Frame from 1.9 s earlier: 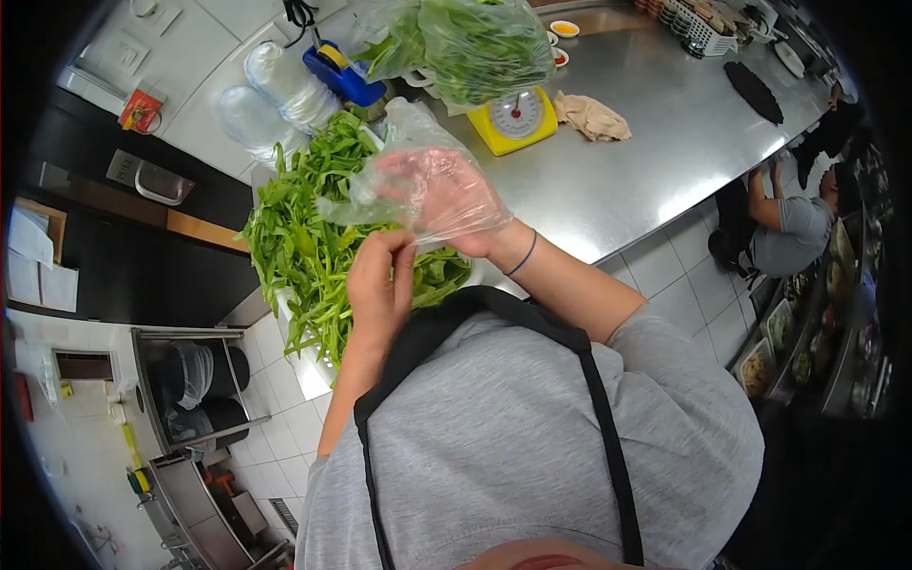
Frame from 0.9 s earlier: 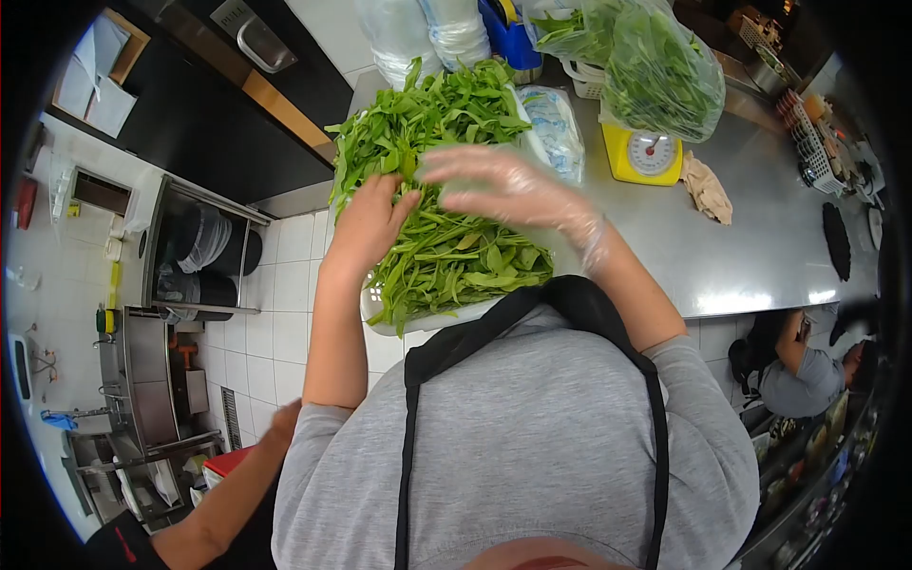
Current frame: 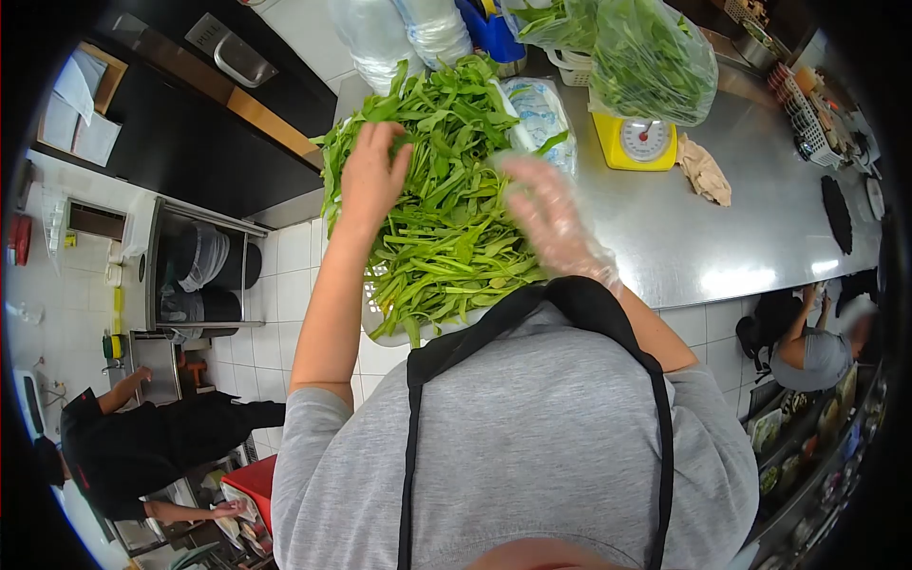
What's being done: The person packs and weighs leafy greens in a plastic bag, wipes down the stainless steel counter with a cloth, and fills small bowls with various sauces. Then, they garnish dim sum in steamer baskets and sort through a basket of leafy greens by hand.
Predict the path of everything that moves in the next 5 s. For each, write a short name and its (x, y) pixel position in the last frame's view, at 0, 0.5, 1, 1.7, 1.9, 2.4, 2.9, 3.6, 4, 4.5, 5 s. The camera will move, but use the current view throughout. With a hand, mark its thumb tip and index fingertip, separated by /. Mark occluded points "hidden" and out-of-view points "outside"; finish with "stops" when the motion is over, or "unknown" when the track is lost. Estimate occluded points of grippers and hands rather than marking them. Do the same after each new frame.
thin green vegetable stem: hidden hidden (500, 161) (519, 161) (517, 160) hidden hidden hidden hidden hidden hidden
long leafy water spinach stalk: hidden hidden hidden hidden hidden hidden (406, 54) (443, 109) (438, 136) (451, 150) (488, 150)
left hand: (408, 146)/(399, 130) (499, 199)/(487, 198) (479, 184)/(480, 176) (432, 181)/(421, 184) (417, 178)/(403, 176) (394, 151)/(393, 140) (299, 91)/(308, 84) (372, 129)/(384, 128) (395, 138)/(416, 136) (431, 154)/(434, 157) (413, 142)/(420, 152)
right hand: (505, 202)/(501, 168) (526, 185)/(513, 167) (530, 166)/(529, 157) (495, 199)/(491, 183) (514, 179)/(501, 154) (523, 172)/(515, 196) (486, 211)/(489, 196) (452, 177)/(434, 140) (472, 133)/(468, 127) (471, 150)/(464, 139) (637, 41)/(630, 31)

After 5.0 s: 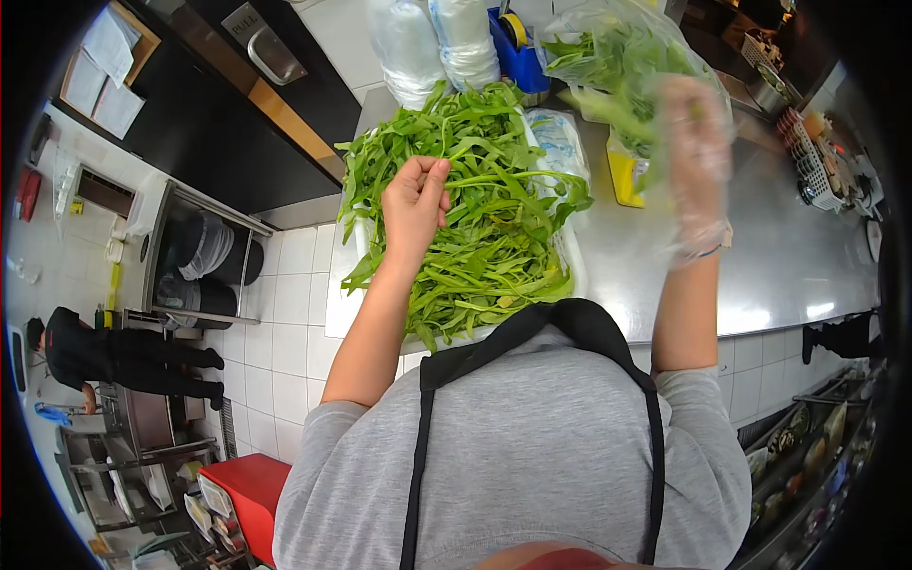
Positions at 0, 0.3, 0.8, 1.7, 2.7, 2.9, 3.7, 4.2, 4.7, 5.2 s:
long leafy water spinach stalk: (513, 177) (471, 204) (552, 254) (584, 240) hidden hidden hidden hidden hidden hidden
leafy water spinach stalk: hidden hidden hidden (455, 118) (477, 168) (497, 184) (542, 214) hidden hidden hidden
leafy water spinach stalk: hidden hidden hidden hidden hidden hidden hidden (466, 165) (495, 173) (504, 188)
left hand: (445, 162)/(449, 172) (447, 173)/(452, 183) (431, 214)/(419, 217) (375, 110)/(378, 105) (449, 159)/(447, 156) (452, 172)/(449, 171) (449, 194)/(443, 189) (426, 218)/(425, 203) (463, 165)/(448, 150) (456, 177)/(454, 176)
right hand: (663, 92)/(657, 81) (485, 209)/(484, 194) (577, 202)/(567, 193) (504, 258)/(506, 239) (486, 175)/(482, 157) (530, 134)/(526, 135) (552, 172)/(550, 153) (501, 175)/(502, 164) (519, 187)/(520, 167) (513, 154)/(524, 140)

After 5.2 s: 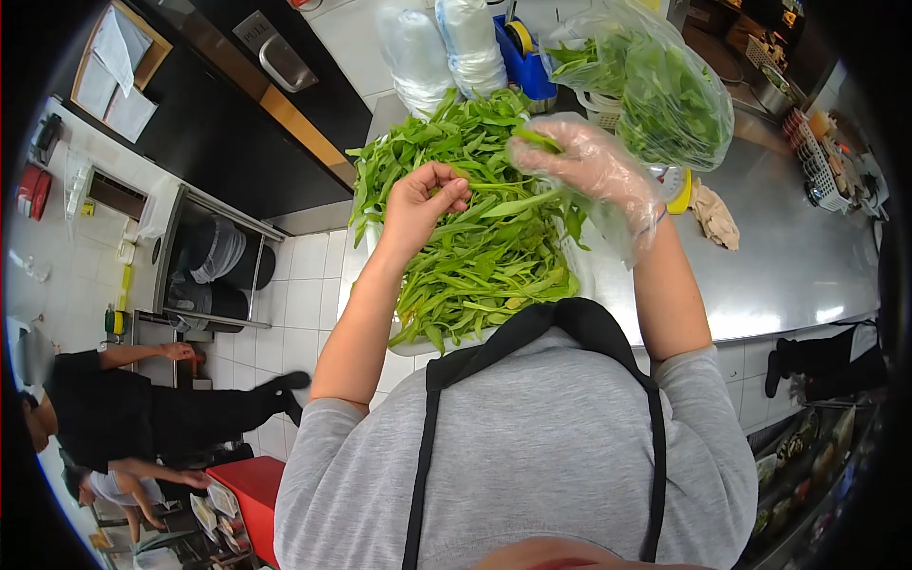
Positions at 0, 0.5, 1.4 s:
leafy water spinach stalk: (510, 192) (562, 222) hidden
left hand: (463, 182)/(462, 181) (434, 227)/(420, 234) (398, 121)/(388, 119)
right hand: (517, 159)/(528, 145) (580, 171)/(564, 177) (519, 232)/(516, 215)

